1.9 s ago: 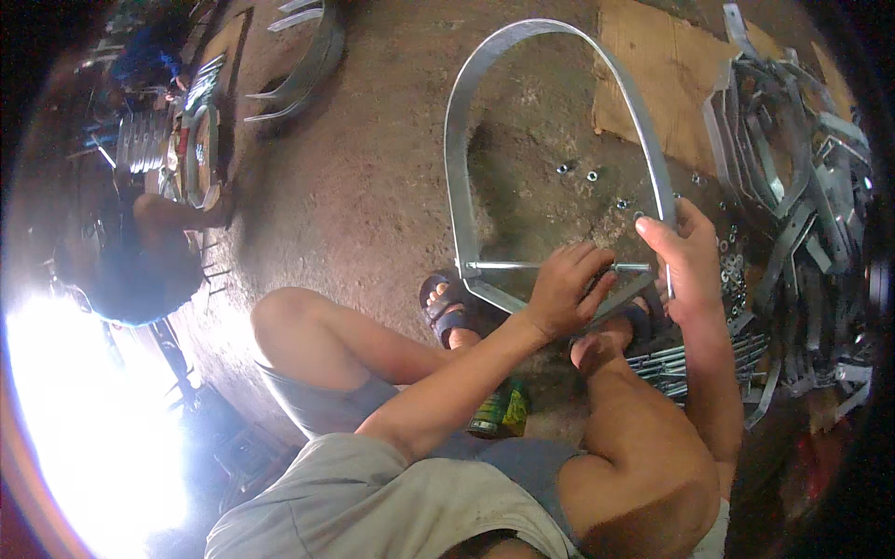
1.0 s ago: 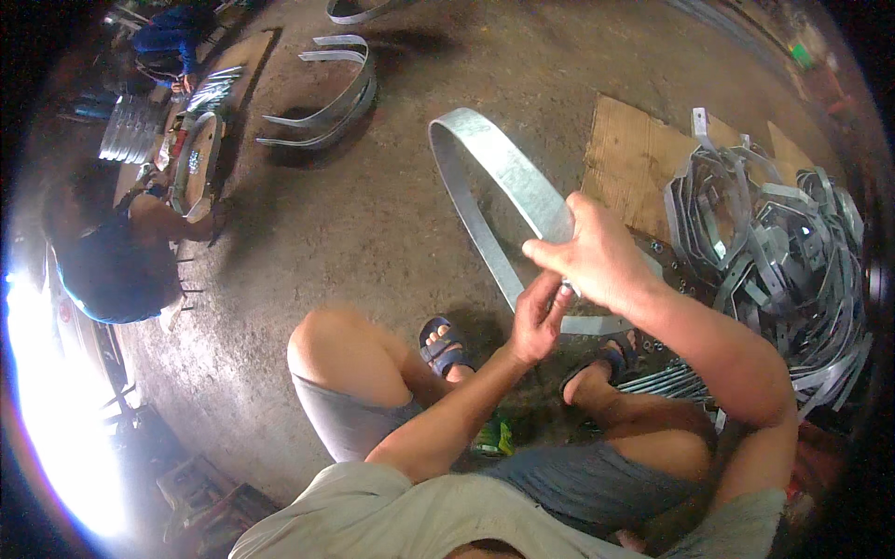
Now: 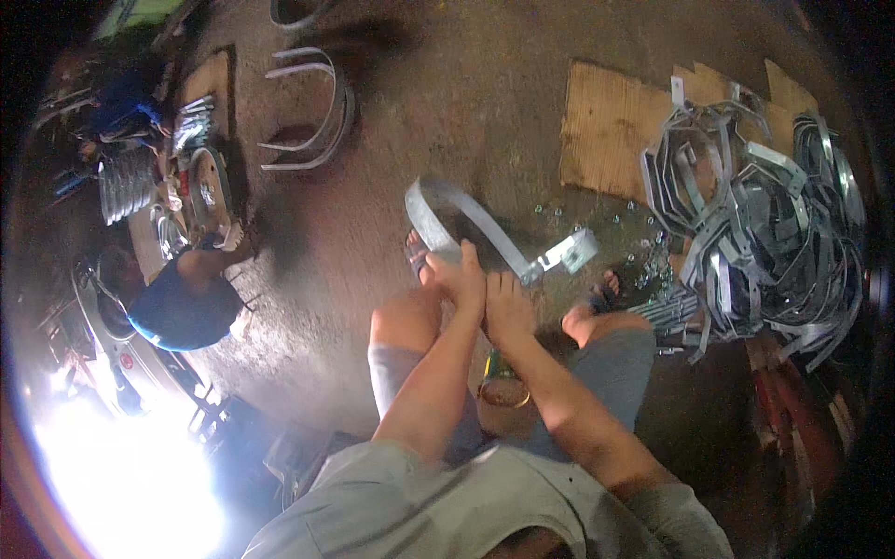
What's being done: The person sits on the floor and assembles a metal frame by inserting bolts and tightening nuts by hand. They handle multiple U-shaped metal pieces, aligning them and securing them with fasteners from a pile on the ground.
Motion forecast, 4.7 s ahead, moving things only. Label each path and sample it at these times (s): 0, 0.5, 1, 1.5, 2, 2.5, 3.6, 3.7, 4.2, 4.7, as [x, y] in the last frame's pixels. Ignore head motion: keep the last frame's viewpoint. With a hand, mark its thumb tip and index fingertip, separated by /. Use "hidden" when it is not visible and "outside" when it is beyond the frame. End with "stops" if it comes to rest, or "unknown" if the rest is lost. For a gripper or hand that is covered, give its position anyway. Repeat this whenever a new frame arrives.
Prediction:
U-shaped metal frame with bracket and threaded rod: [482, 245] [483, 246] [484, 247] [477, 247] [477, 246] [483, 244] [474, 252] [473, 249] [465, 252] [461, 249]
left hand: [463, 243]/[437, 252] [477, 266]/[441, 259] [473, 265]/[443, 260] [443, 237]/[420, 237] [452, 248]/[432, 245] [466, 254]/[442, 246] [440, 234]/[416, 234] [436, 236]/[412, 237] [422, 238]/[411, 240] [438, 240]/[422, 241]
right hand: [492, 303]/[496, 280] [490, 311]/[493, 304] [485, 315]/[491, 304] [467, 299]/[472, 289] [468, 293]/[472, 289] [477, 297]/[480, 293] [454, 284]/[457, 275] [449, 281]/[454, 275] [426, 300]/[444, 280] [440, 308]/[457, 290]

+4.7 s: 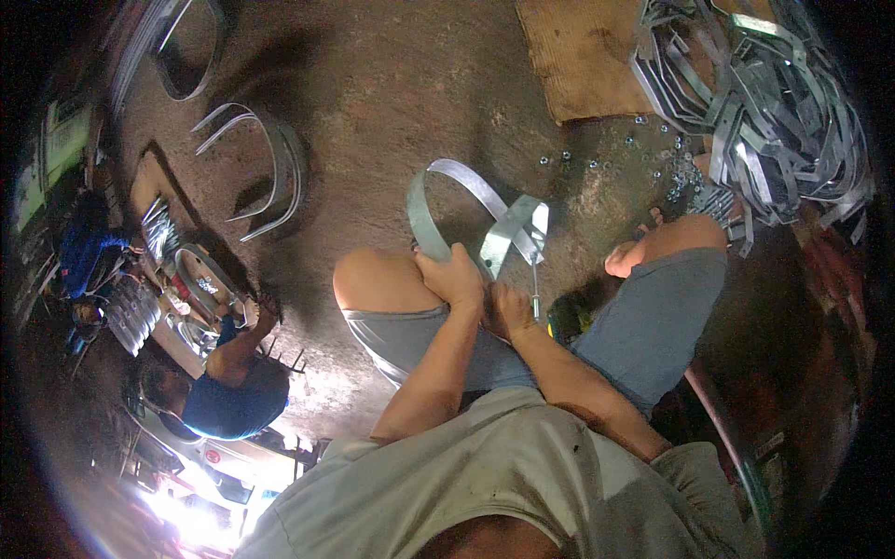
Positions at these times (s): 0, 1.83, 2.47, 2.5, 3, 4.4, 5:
U-shaped metal frame with bracket and threaded rod: [480, 238] [562, 157] [561, 153] [561, 151] [561, 163] [571, 168] [564, 168]
left hand: [451, 244]/[435, 251] [578, 221]/[565, 207] [506, 231]/[511, 227] [507, 231]/[512, 227] [501, 238]/[517, 236] [563, 226]/[541, 206] [616, 176]/[597, 159]
right hand: [481, 304]/[492, 280] [613, 116]/[616, 114] [623, 118]/[616, 97] [626, 118]/[617, 95] [628, 174]/[617, 137] [615, 174]/[616, 146] [645, 160]/[642, 163]

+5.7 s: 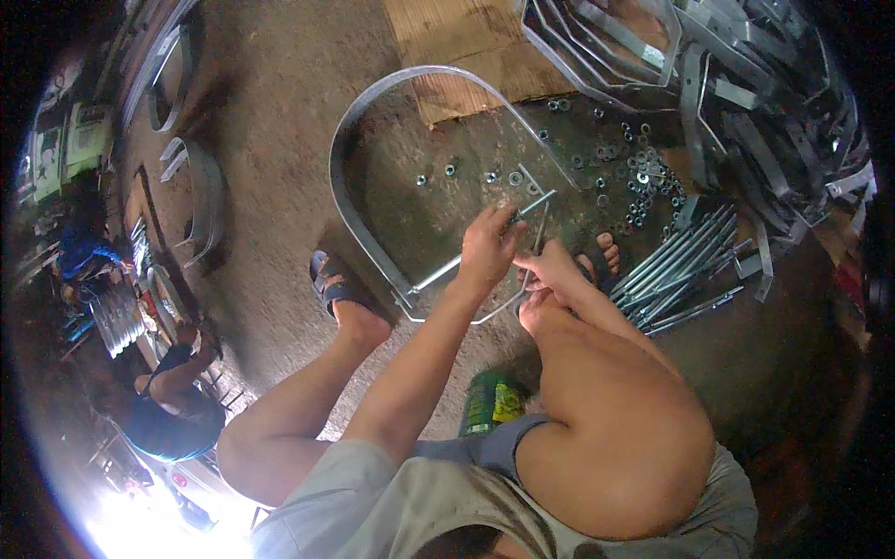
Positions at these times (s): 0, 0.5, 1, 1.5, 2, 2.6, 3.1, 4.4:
left hand: [525, 224]/[516, 204] [526, 209]/[523, 191] [530, 219]/[523, 193] [535, 205]/[528, 185] [549, 222]/[544, 211] [542, 222]/[537, 201] [551, 190]/[547, 206] [551, 201]/[538, 222]
right hand: [515, 258]/[523, 261] [558, 265]/[570, 273] [561, 205]/[577, 156] [568, 223]/[582, 183] [565, 238]/[573, 196] [565, 245]/[572, 201] [561, 253]/[568, 208] [558, 257]/[565, 223]

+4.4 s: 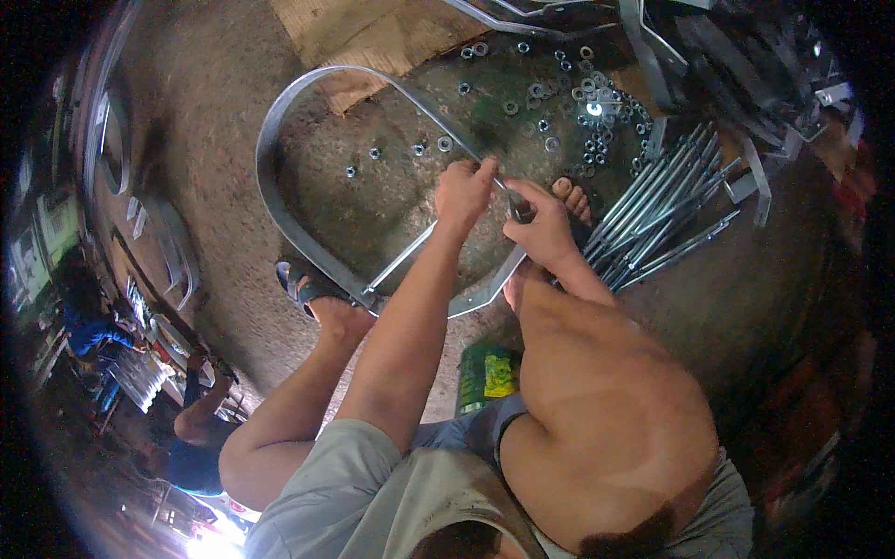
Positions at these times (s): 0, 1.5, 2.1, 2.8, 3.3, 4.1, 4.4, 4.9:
left hand: [492, 159]/[485, 183] [491, 174]/[488, 208] [498, 181]/[496, 198] [499, 214]/[484, 180] [503, 215]/[492, 203] [500, 216]/[495, 195] [501, 215]/[493, 197] [506, 218]/[497, 204]

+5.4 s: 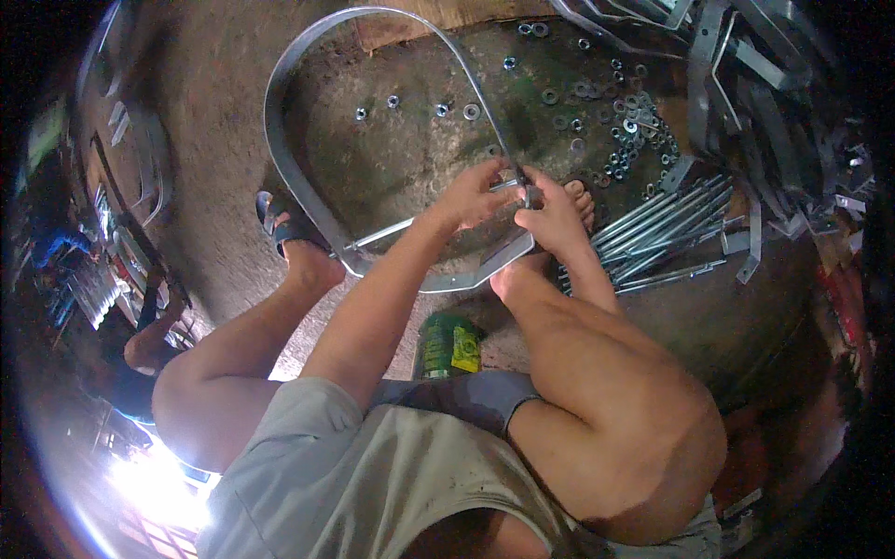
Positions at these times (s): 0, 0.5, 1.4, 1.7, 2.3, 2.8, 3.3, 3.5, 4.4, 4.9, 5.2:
left hand: [522, 190]/[512, 166] [516, 195]/[514, 170] [521, 202]/[518, 183] [521, 202]/[517, 185] [518, 213]/[511, 182] [523, 202]/[508, 186] [522, 189]/[508, 173] [511, 150]/[500, 144] [366, 246]/[350, 255] [349, 254]/[349, 249] [323, 258]/[341, 246]
right hand: [519, 215]/[520, 169] [529, 217]/[534, 168] [531, 219]/[531, 172] [529, 225]/[527, 175] [523, 220]/[520, 169] [514, 225]/[528, 175] [521, 214]/[534, 187] [516, 221]/[529, 203] [454, 168]/[444, 153] [450, 192]/[460, 177] [453, 192]/[466, 180]

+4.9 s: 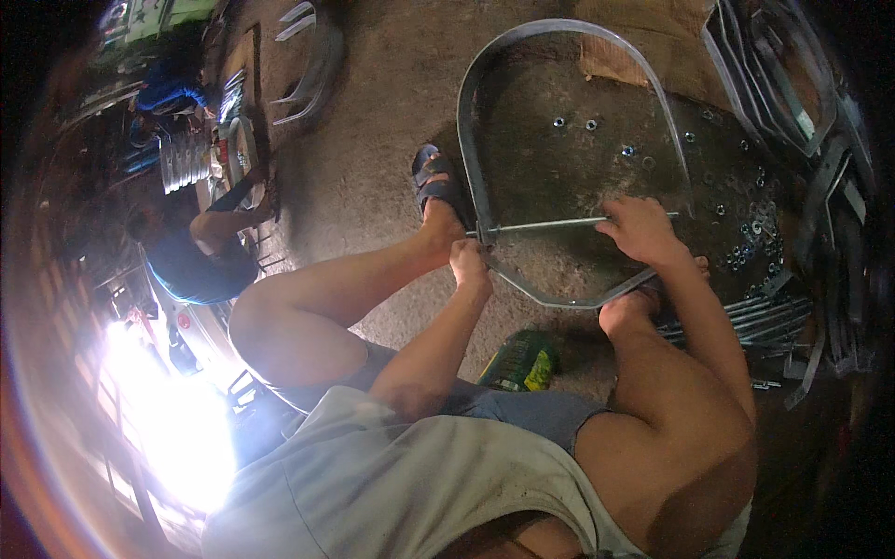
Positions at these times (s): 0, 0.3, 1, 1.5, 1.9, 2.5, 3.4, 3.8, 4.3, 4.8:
left hand: [477, 241]/[478, 238] [453, 232]/[473, 231] [462, 224]/[476, 225] [459, 223]/[474, 224] [459, 225]/[473, 224] [459, 227]/[470, 226] [463, 225]/[478, 228] [466, 224]/[483, 228] stops
right hand: [605, 223]/[615, 216] [608, 224]/[620, 221] [596, 221]/[612, 224] [587, 211]/[604, 195] [580, 214]/[597, 198] [567, 216]/[578, 207] [562, 210]/[577, 205] [566, 216]/[581, 208] [570, 211]/[579, 198] [579, 231]/[585, 219]

